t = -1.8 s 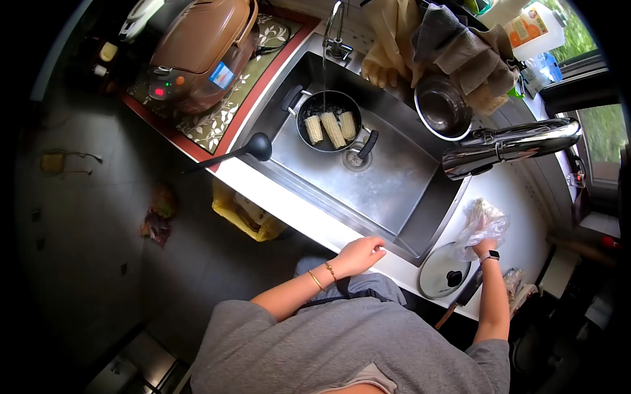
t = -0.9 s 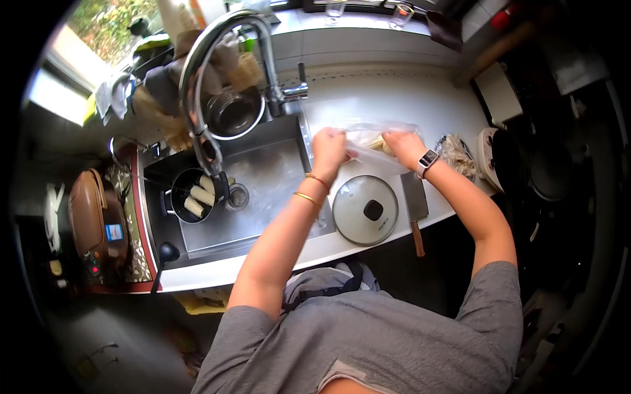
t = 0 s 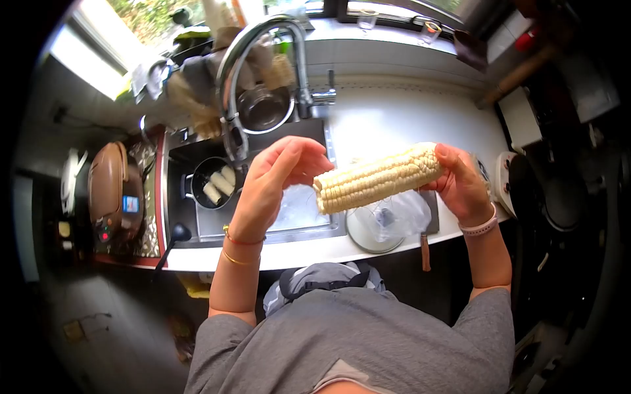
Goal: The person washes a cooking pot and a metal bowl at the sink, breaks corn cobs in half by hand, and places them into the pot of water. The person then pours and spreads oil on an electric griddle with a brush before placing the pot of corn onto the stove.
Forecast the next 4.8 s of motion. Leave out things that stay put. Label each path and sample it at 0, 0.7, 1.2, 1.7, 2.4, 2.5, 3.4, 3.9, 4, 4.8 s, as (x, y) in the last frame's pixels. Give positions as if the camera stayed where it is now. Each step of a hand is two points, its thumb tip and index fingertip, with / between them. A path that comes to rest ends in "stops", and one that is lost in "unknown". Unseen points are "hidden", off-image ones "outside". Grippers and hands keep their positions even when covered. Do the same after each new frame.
whole corn cob: (379, 178) (174, 245) (149, 241) (223, 216) (196, 186) (194, 187) (206, 181) (203, 178) (202, 178) (207, 192)
left hand: (295, 138)/(322, 149) (222, 238)/(225, 233) (215, 246)/(222, 252) (147, 260)/(161, 260) (199, 277)/(198, 282) (202, 277)/(197, 275) (205, 281)/(201, 282) (206, 279)/(205, 280) (202, 280)/(202, 282) (189, 264)/(170, 242)
right hand: (443, 143)/(412, 146) (278, 249)/(267, 213) (289, 262)/(271, 212) (271, 197)/(270, 209) (220, 192)/(222, 182) (219, 191)/(220, 184) (228, 183)/(230, 178) (219, 189)/(222, 186) (220, 190)/(225, 187) (300, 231)/(311, 205)

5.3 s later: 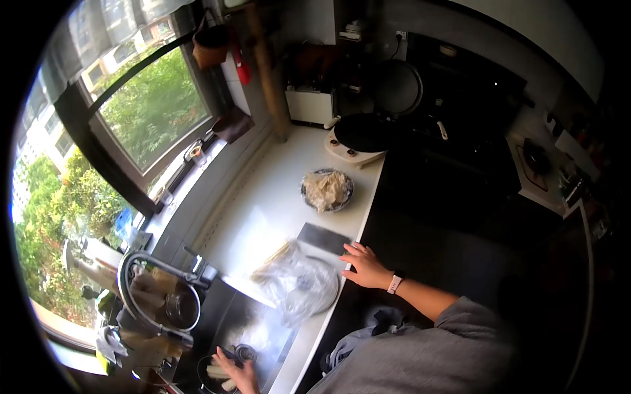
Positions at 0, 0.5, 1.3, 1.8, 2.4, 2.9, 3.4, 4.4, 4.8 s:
oil dispenser with white lid: hidden hidden hidden (400, 76) (406, 74) (439, 70) (397, 84) (380, 93) (380, 92)
left hand: (246, 356)/(221, 347) (305, 275)/(288, 275) (348, 182)/(331, 181) (378, 133)/(368, 128) (382, 152)/(372, 145) (382, 142)/(375, 137) (364, 169)/(357, 165) unknown
right hand: (343, 271)/(341, 255) (373, 159)/(371, 149) (428, 85)/(426, 85) (402, 79)/(401, 83) (412, 71)/(408, 78) (448, 61)/(447, 67) (397, 72)/(406, 79) (371, 84)/(387, 85) (371, 84)/(387, 84)

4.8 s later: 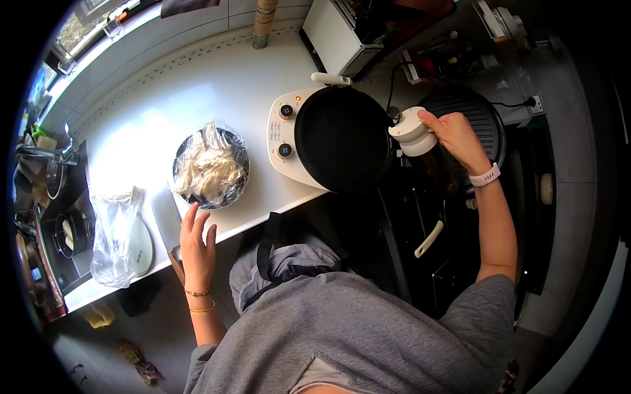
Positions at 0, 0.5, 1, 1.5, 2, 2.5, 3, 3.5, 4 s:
oil dispenser with white lid: (417, 137) (418, 139) (421, 134) (506, 203) (520, 202) (486, 132) hidden hidden hidden
right hand: (419, 110)/(443, 141) (418, 110)/(443, 140) (429, 109)/(448, 142) (538, 217)/(523, 231) (521, 216)/(515, 221) (490, 140)/(484, 143) (474, 131)/(467, 128) (528, 194)/(522, 188) (452, 171)/(434, 150)

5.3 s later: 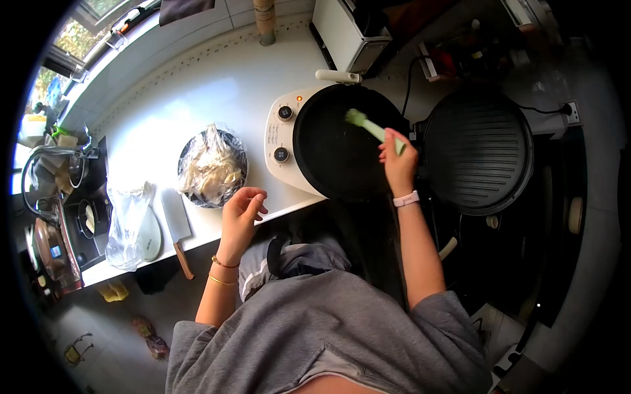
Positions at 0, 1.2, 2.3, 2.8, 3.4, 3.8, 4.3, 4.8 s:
light green silicone brush: (375, 130) (376, 176) (402, 155) (122, 161) (111, 168) stops
left hand: (261, 194)/(265, 193) (235, 200)/(240, 199) (235, 245)/(240, 243) (156, 291)/(158, 285) (141, 316)/(144, 312) (124, 302)/(127, 299) (80, 273)/(81, 270) (79, 267)/(81, 265)
right hand: (394, 133)/(392, 131) (387, 163)/(388, 167) (421, 153)/(414, 150) (151, 164)/(152, 152) (116, 159)/(122, 158) (104, 174)/(111, 172) (87, 230)/(87, 222) (91, 228)/(95, 221)

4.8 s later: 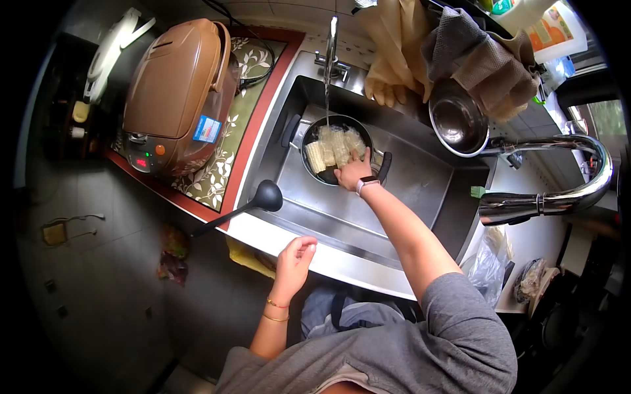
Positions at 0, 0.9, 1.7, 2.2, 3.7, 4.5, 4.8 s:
left hand: (312, 244)/(314, 240) (382, 269)/(383, 251) (474, 333)/(488, 322) (363, 276)/(356, 261) (355, 174)/(351, 154) (357, 173)/(355, 156) (353, 175)/(349, 156)
right hand: (338, 172)/(346, 167) (444, 267)/(442, 256) (512, 328)/(511, 323) (472, 311)/(469, 304) (419, 288)/(422, 278) (410, 280)/(412, 271) (400, 264)/(402, 253)

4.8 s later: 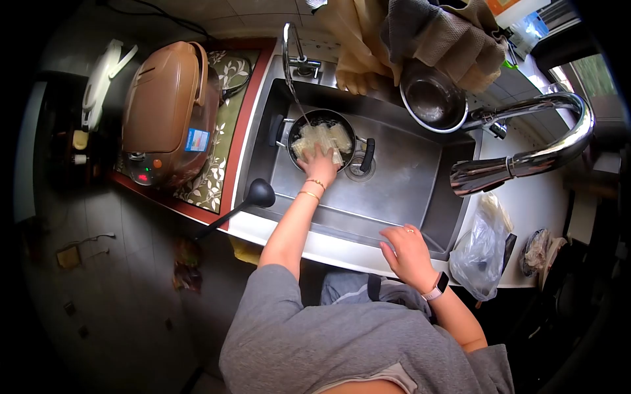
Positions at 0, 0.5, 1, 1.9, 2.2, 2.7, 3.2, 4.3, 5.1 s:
whole corn cob: (326, 141) (326, 141) (329, 146) (329, 146) (329, 146) (329, 146) (399, 215) (510, 386) (513, 372)
black two-handled cooking pot: (321, 142) (321, 142) (321, 142) (321, 144) (321, 145) (321, 145) (370, 205) (509, 378) (512, 366)
right hand: (384, 243)/(385, 232) (353, 135)/(354, 132) (381, 164)/(383, 165) (321, 45)/(320, 49) (328, 45)/(320, 47) (370, 146)/(374, 142) (448, 231)/(449, 221) outside (506, 386)/(507, 386)

